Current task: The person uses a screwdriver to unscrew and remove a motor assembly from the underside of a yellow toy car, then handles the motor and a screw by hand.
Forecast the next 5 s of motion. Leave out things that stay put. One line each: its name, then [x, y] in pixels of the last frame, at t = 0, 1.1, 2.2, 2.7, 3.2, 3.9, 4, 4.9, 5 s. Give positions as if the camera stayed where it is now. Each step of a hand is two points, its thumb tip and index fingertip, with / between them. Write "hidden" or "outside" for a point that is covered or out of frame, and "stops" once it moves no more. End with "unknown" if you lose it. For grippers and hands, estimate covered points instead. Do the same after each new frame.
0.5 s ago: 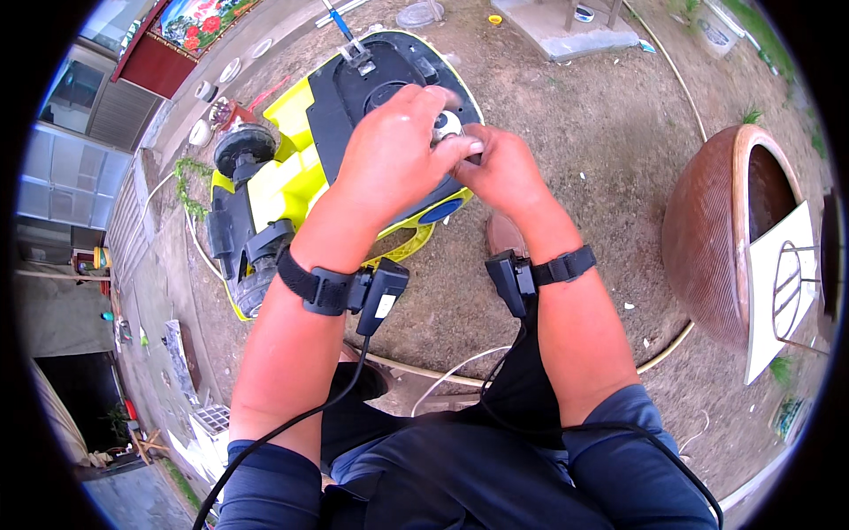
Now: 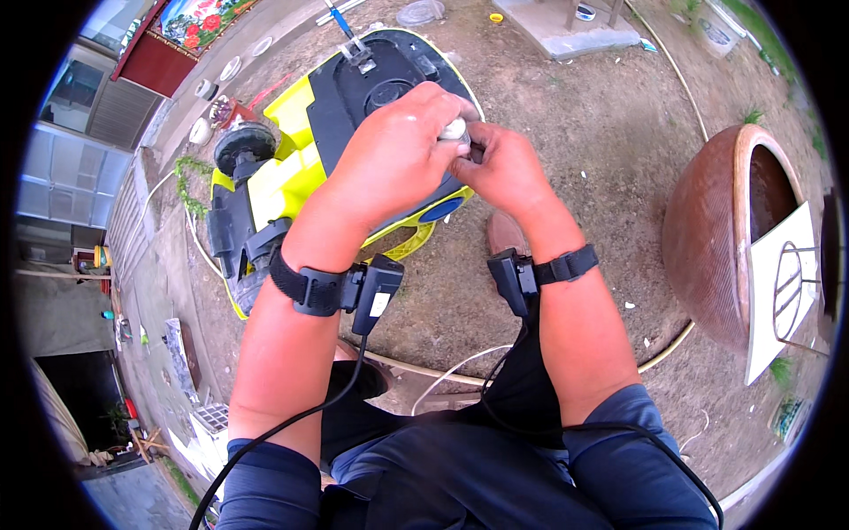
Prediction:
stars-and-stripes handled screwdriver: [454, 131] [452, 126] [445, 128] [446, 115] [448, 136] [448, 125] [446, 128] [379, 117] [362, 136]
left hand: [463, 151]/[464, 117] [444, 141]/[449, 110] [464, 142]/[459, 108] [444, 126]/[446, 100] [452, 154]/[455, 119] [458, 145]/[453, 109] [461, 145]/[456, 109] [373, 106]/[355, 79] [356, 128]/[338, 101]
right hand: [444, 165]/[460, 151] [440, 163]/[459, 154] [441, 170]/[457, 147] [444, 163]/[460, 146] [454, 165]/[465, 142] [501, 128]/[493, 119] [501, 128]/[493, 119] [483, 139]/[477, 136] [481, 140]/[476, 137]

